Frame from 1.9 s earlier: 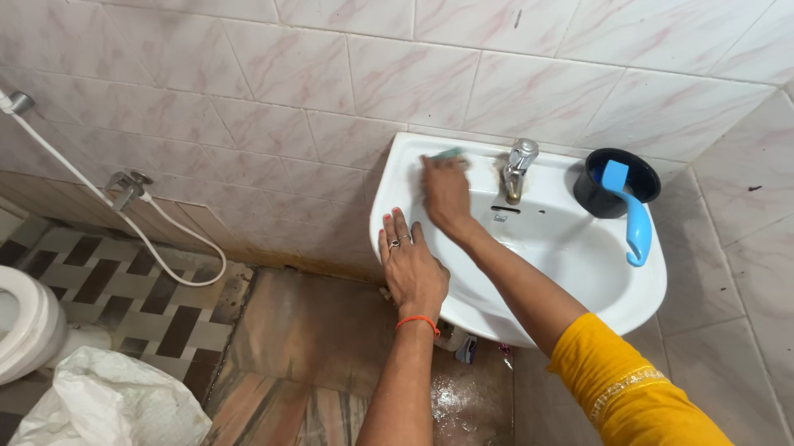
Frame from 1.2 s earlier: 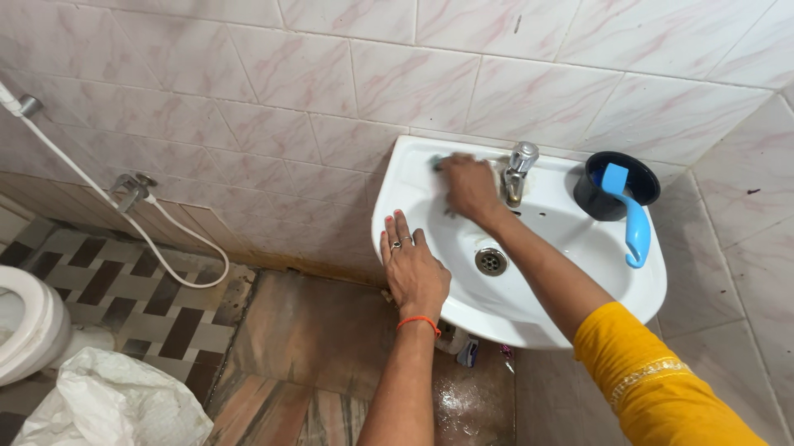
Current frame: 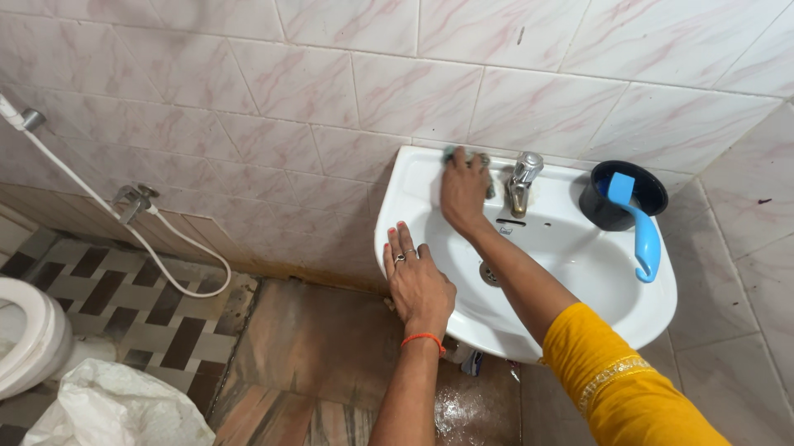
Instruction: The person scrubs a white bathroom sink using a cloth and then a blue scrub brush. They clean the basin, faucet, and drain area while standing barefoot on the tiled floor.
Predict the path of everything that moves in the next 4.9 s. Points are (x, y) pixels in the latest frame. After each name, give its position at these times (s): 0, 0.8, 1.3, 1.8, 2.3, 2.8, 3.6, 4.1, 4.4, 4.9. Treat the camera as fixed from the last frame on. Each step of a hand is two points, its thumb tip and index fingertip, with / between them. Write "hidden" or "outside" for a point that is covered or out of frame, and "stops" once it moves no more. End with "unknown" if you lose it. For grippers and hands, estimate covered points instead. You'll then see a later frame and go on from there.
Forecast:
green and grey cloth: (469, 159) (424, 172) (459, 154) (394, 195) (477, 165) (398, 206) (403, 213) (419, 240) (437, 230) (447, 221)
left hand: (435, 275)/(420, 252) (435, 277)/(421, 257) (435, 275)/(421, 255) (432, 275)/(417, 242) (423, 269)/(420, 247) (422, 269)/(402, 224) (416, 261)/(399, 213) (414, 264)/(406, 225) (420, 270)/(411, 227) (416, 274)/(409, 228)
right hand: (450, 175)/(451, 166) (432, 201)/(422, 177) (459, 160)/(460, 147) (415, 210)/(386, 190) (478, 183)/(480, 168) (401, 239)/(391, 218) (407, 238)/(388, 221) (413, 253)/(402, 237) (441, 223)/(440, 211) (458, 217)/(469, 220)

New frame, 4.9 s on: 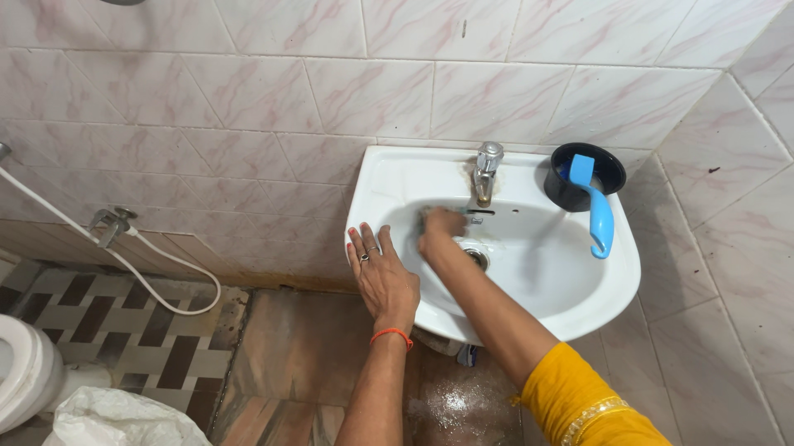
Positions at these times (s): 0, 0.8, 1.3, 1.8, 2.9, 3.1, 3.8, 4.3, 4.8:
green and grey cloth: (427, 218) (486, 222) (397, 228) (430, 248) (453, 284) (504, 264) (486, 282) (431, 283) (465, 291)
right hand: (437, 213)/(448, 215) (501, 213)/(499, 218) (389, 234)/(399, 228) (428, 258)/(430, 238) (460, 288)/(446, 277) (507, 277)/(493, 267) (478, 288)/(484, 279) (450, 290)/(415, 275) (472, 297)/(451, 286)

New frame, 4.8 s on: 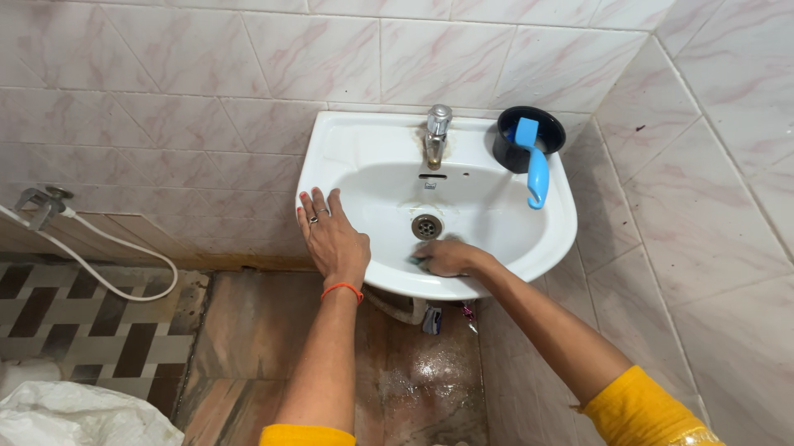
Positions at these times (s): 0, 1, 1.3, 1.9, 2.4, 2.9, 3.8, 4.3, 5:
green and grey cloth: (423, 260) (450, 261) (447, 259) (483, 259) (523, 225) (479, 240) (478, 211) (480, 220) (512, 226)
left hand: (345, 235)/(332, 192) (346, 232)/(334, 191) (348, 230)/(334, 192) (444, 251)/(412, 212) (440, 249)/(407, 212) (438, 247)/(406, 216) stops
right hand: (429, 266)/(410, 256) (448, 262)/(445, 258) (454, 261)/(449, 258) (488, 257)/(481, 256) (529, 230)/(522, 235) (496, 247)/(477, 247) (480, 248)/(468, 235) (488, 242)/(479, 230) (521, 236)/(506, 231)

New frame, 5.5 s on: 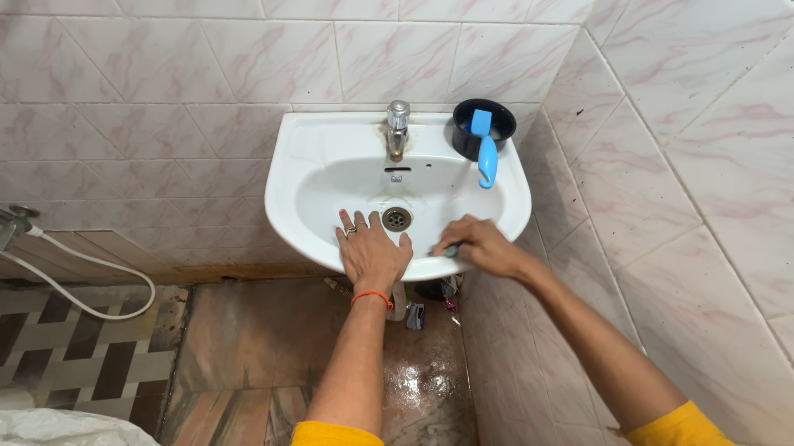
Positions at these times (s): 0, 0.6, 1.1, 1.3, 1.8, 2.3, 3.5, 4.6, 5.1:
green and grey cloth: (449, 250) (449, 246) (522, 183) (529, 164) (510, 173) (514, 161) hidden (483, 161) (483, 161)
blue scrub brush: (486, 146) (486, 146) (486, 146) (486, 146) (486, 146) (486, 146) (486, 143) (448, 102) (429, 117)
left hand: (404, 239)/(371, 216) (426, 241)/(394, 206) (456, 241)/(425, 209) (454, 239)/(424, 209) (449, 240)/(422, 214) (449, 240)/(423, 214) (442, 239)/(417, 214) (401, 233)/(365, 199) (366, 225)/(318, 199)
right hand: (464, 252)/(437, 253) (455, 245)/(433, 245) (515, 181)/(506, 164) (527, 161)/(519, 146) (500, 168)/(498, 157) (501, 187)/(498, 163) (471, 155)/(497, 135) (464, 118)/(466, 105) (454, 133)/(447, 121)

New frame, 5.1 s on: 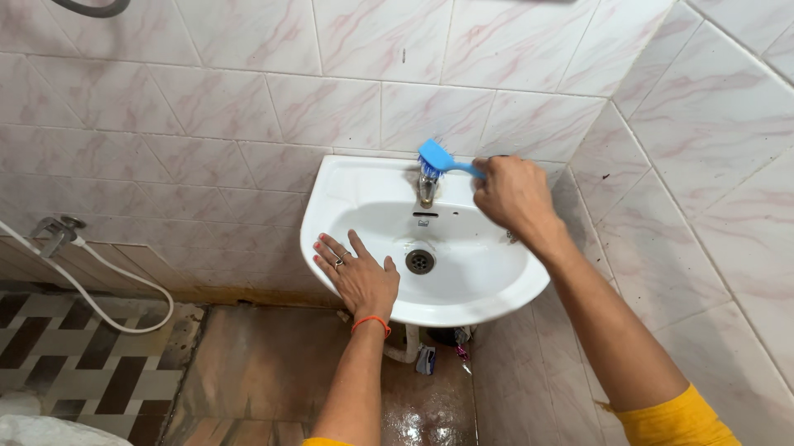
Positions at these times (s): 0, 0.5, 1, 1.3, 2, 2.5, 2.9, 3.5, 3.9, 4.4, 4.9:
blue scrub brush: (462, 166) (459, 157) (455, 151) (447, 155) (457, 159) (446, 166) (463, 162) (464, 172) (468, 187) (465, 186) (463, 192)
left hand: (388, 260)/(344, 230) (382, 258)/(347, 237) (381, 258)/(349, 240) (382, 257)/(351, 241) (381, 262)/(350, 242) (383, 262)/(355, 236) (383, 261)/(357, 239) (382, 260)/(357, 238) (381, 260)/(358, 240) (381, 258)/(359, 237) (379, 251)/(353, 230)
right hand: (482, 182)/(476, 169) (479, 175)/(477, 161) (472, 168)/(470, 161) (467, 171)/(465, 160) (477, 179)/(474, 164) (467, 186)/(464, 171) (479, 179)/(480, 162) (484, 193)/(479, 185) (485, 208)/(481, 207) (482, 203)/(479, 205) (480, 215)/(474, 213)

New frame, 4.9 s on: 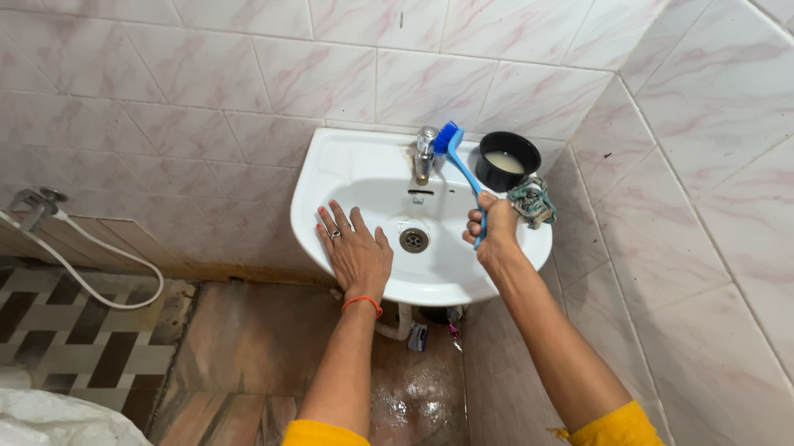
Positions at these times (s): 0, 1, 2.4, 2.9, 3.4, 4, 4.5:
blue scrub brush: (466, 173) (454, 166) (469, 151) (468, 157) (470, 172) (442, 142) (429, 161)
right hand: (484, 197)/(477, 195) (484, 206)/(470, 179) (489, 168)/(483, 161) (492, 177)/(487, 167) (498, 183)/(492, 173) (458, 172)/(453, 147) (454, 208)/(439, 178)

